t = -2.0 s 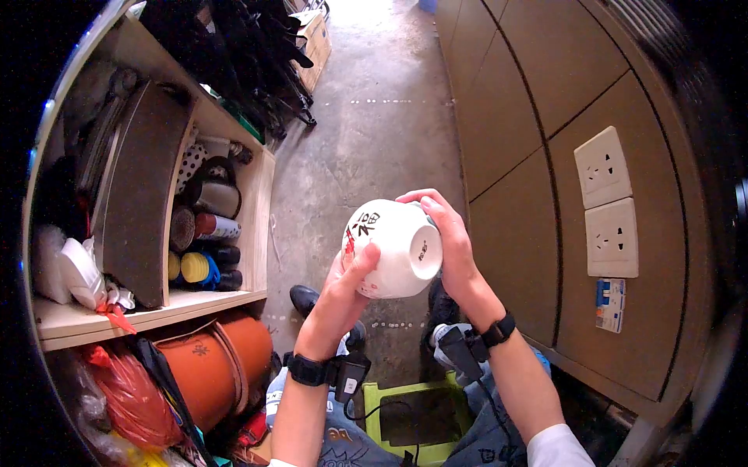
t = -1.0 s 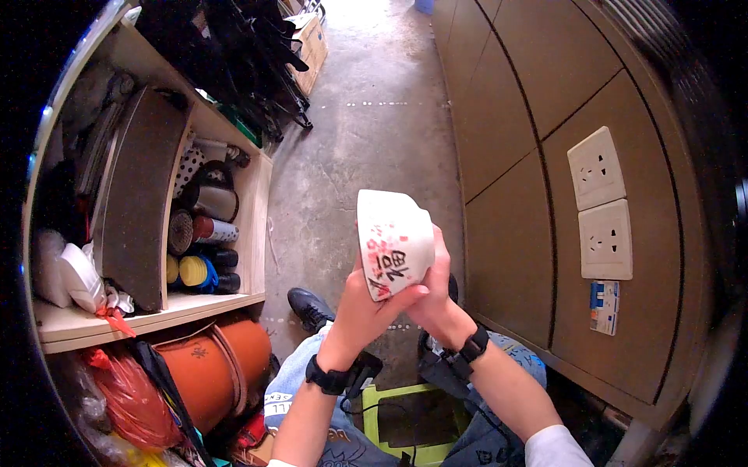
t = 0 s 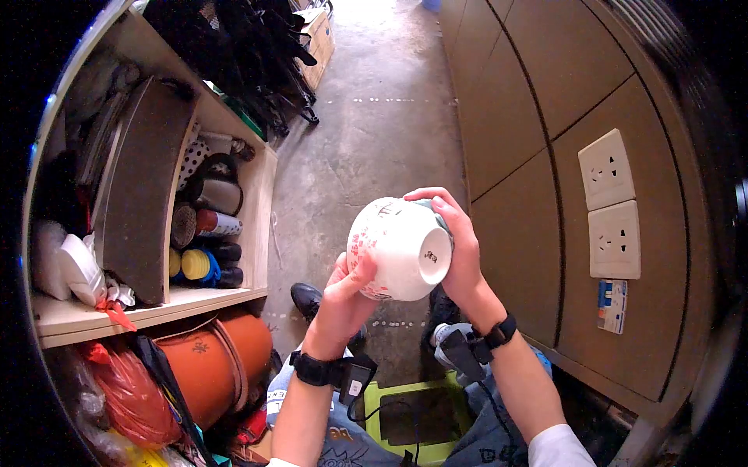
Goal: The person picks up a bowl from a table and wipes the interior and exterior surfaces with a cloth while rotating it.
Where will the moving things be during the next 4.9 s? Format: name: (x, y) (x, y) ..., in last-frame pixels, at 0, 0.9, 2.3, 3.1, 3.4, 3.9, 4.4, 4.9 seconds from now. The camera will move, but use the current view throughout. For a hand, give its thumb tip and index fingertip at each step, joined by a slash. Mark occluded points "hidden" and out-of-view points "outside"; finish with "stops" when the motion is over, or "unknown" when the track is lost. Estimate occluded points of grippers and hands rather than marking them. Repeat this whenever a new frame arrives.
white floral ceramic bowl: (399, 248) (399, 231) (411, 213) (404, 223) (405, 224) (402, 224) (381, 242) (370, 245)
blue-green cloth: (439, 219) (448, 237) (450, 248) (452, 227) (451, 228) (441, 233) (426, 258) (459, 225)
left hand: (362, 251)/(389, 227) (347, 233)/(380, 208) (404, 237)/(386, 194) (362, 217)/(373, 194) unknown
right hand: (439, 197)/(409, 195) (453, 195)/(426, 191) (472, 194)/(449, 187) (451, 190)/(444, 189) (452, 191)/(446, 189) (439, 199)/(437, 197) (419, 220)/(406, 211) (480, 183)/(445, 177)

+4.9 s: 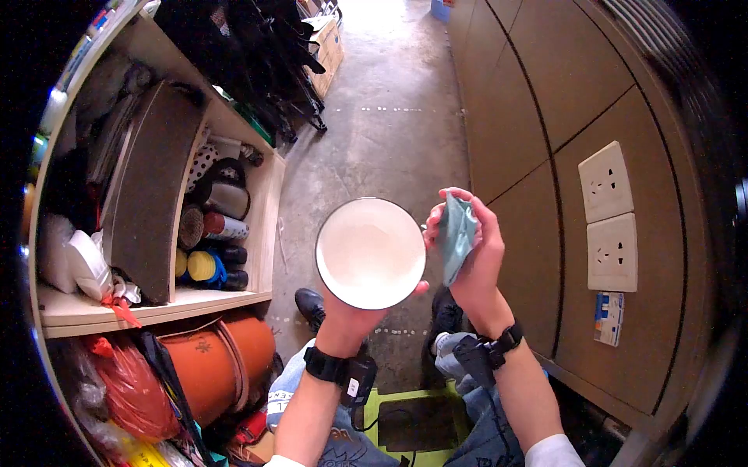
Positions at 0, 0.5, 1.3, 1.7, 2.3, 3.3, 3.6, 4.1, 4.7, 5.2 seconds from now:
white floral ceramic bowl: (370, 253) (394, 275) (392, 268) (394, 247) (398, 248) (379, 240) (374, 242) (388, 242) (396, 233) (398, 231)
blue-green cloth: (457, 236) (444, 258) (425, 242) (432, 249) (433, 246) (412, 236) (407, 231) (420, 230) (432, 235) (433, 236)
left hand: (331, 246)/(379, 216) (408, 296)/(392, 236) (347, 224)/(397, 223) (385, 241)/(374, 215) (389, 274)/(370, 206) (363, 261)/(351, 214) (362, 261)/(345, 210) (388, 268)/(358, 209) (393, 252)/(359, 199) (380, 252)/(372, 208)
right hand: (478, 196)/(444, 189) (430, 229)/(403, 207) (404, 230)/(394, 204) (419, 233)/(416, 186) (416, 248)/(410, 187) (407, 267)/(406, 194) (393, 262)/(401, 195) (402, 242)/(402, 216) (404, 240)/(397, 214) (404, 233)/(401, 217)

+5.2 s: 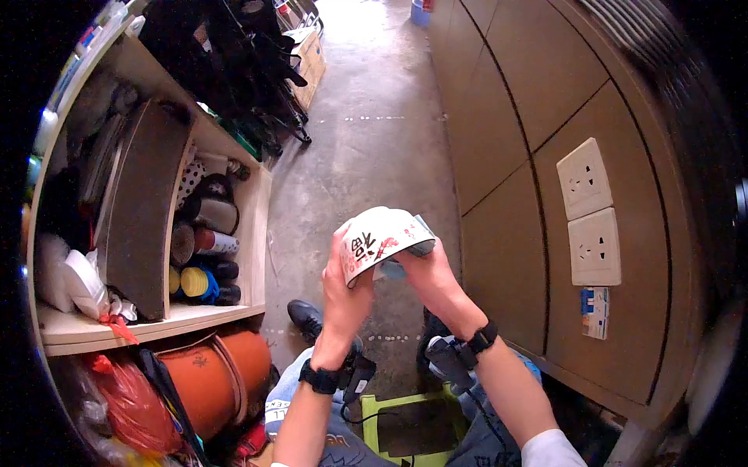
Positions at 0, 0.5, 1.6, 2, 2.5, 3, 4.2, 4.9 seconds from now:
blue-green cloth: (415, 243) (422, 234) (408, 247) (424, 234) (421, 238) (400, 256) (411, 244) (409, 245)
left hand: (364, 260)/(354, 219) (364, 257)/(357, 214) (355, 250)/(347, 230) (357, 258)/(351, 228) (349, 255)/(342, 226) (357, 249)/(347, 228) (347, 250)/(340, 213) (345, 248)/(343, 225)
right hand: (387, 241)/(383, 225) (395, 246)/(393, 213) (379, 241)/(378, 224) (391, 237)/(395, 201) (400, 238)/(400, 198) (382, 242)/(380, 235) (399, 236)/(401, 212) (400, 242)/(405, 222)

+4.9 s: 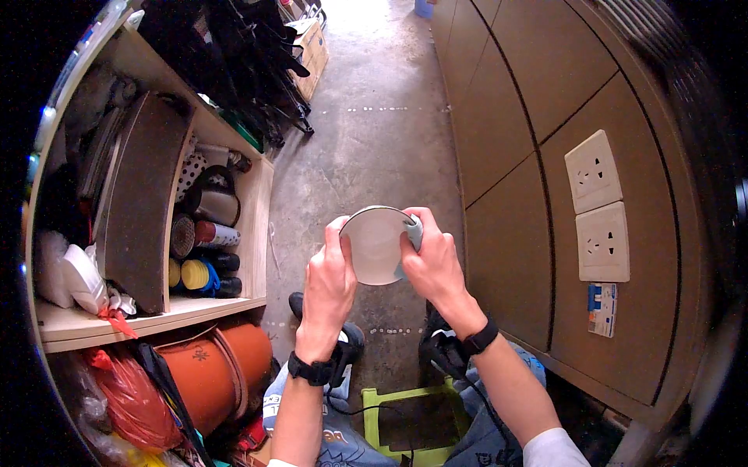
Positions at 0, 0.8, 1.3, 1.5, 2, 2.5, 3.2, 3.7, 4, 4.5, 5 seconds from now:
white floral ceramic bowl: (379, 245) (360, 232) (373, 247) (387, 256) (384, 265) (398, 281) (373, 282) (371, 292) (376, 293) (381, 283) (375, 281)
blue-green cloth: (413, 237) (419, 234) (453, 208) (432, 214) (437, 242) (445, 263) (421, 266) (424, 281) (428, 276) (433, 270) (417, 277)
left hand: (347, 239)/(345, 216) (332, 242)/(325, 205) (347, 248)/(361, 229) (356, 246)/(378, 241) (356, 251)/(381, 250) (364, 246)/(392, 243) (321, 242)/(333, 277) (304, 244)/(323, 282) (313, 240)/(333, 279) (306, 243)/(344, 254) (316, 239)/(337, 269)
right hand: (404, 233)/(409, 213) (425, 200)/(405, 205) (469, 181)/(449, 174) (441, 196)/(415, 176) (436, 200)/(398, 182) (433, 215)/(432, 251) (419, 216)/(377, 247) (411, 234)/(371, 260) (418, 234)/(391, 264) (430, 227)/(400, 251) (421, 231)/(393, 251)

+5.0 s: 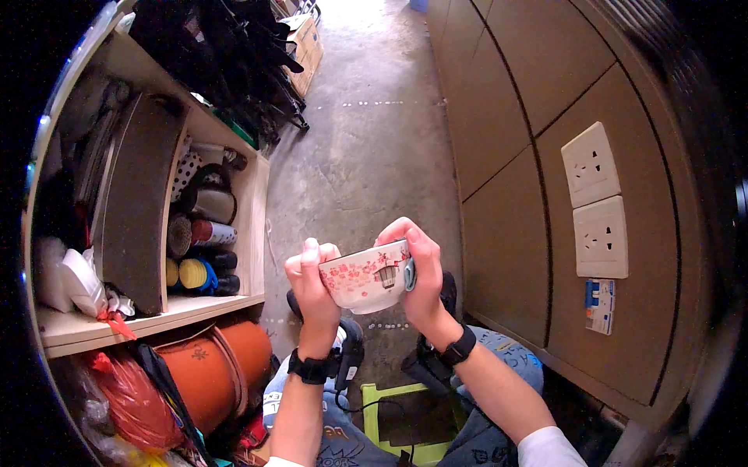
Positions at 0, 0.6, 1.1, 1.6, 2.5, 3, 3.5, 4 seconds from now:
white floral ceramic bowl: (367, 278) (362, 280) (379, 285) (381, 270) (379, 272) (377, 280) (383, 285) (390, 269)
blue-green cloth: (409, 274) (372, 298) (385, 286) (428, 253) (421, 257) (406, 281) (401, 292) (441, 255)
left hand: (307, 237)/(329, 266) (338, 242)/(346, 270) (351, 239)/(358, 271) (319, 250)/(346, 258) (353, 265)/(339, 254) (381, 266)/(356, 268) (391, 273)/(376, 273) (331, 262)/(355, 267)
right hand: (413, 227)/(385, 247) (372, 252)/(378, 259) (383, 222)/(390, 256) (416, 199)/(414, 239) (416, 196)/(384, 224) (403, 209)/(389, 248) (392, 221)/(402, 253) (417, 203)/(434, 239)

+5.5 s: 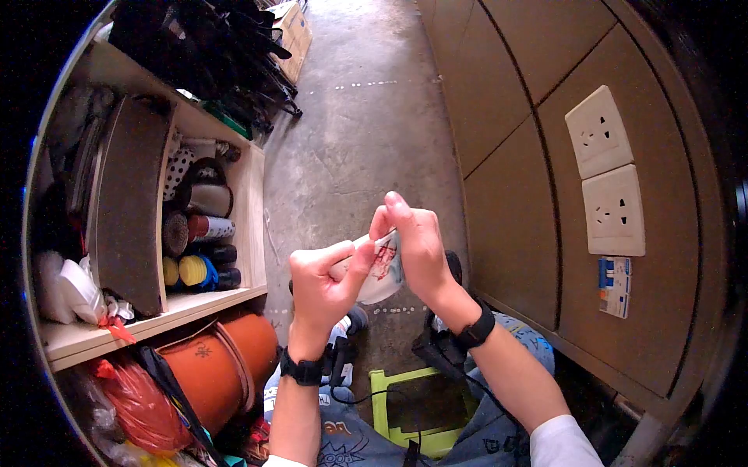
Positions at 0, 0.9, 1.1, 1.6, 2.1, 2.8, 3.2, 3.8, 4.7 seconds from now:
blue-green cloth: (396, 269) (437, 243) (433, 245) (425, 240) (411, 245) (395, 269) (417, 250) (432, 245) (416, 244)
left hand: (370, 242)/(363, 254) (322, 266)/(336, 258) (303, 249)/(329, 246) (315, 244)/(321, 256) (339, 230)/(343, 265) (370, 237)/(361, 254) (327, 229)/(355, 257) (307, 260)/(334, 242) (359, 237)/(363, 254)
right hand: (394, 192)/(377, 235) (407, 188)/(402, 209) (401, 188)/(389, 207) (407, 178)/(390, 214) (402, 181)/(388, 222) (387, 196)/(386, 229) (398, 181)/(402, 227) (403, 178)/(393, 216) (406, 172)/(391, 223)

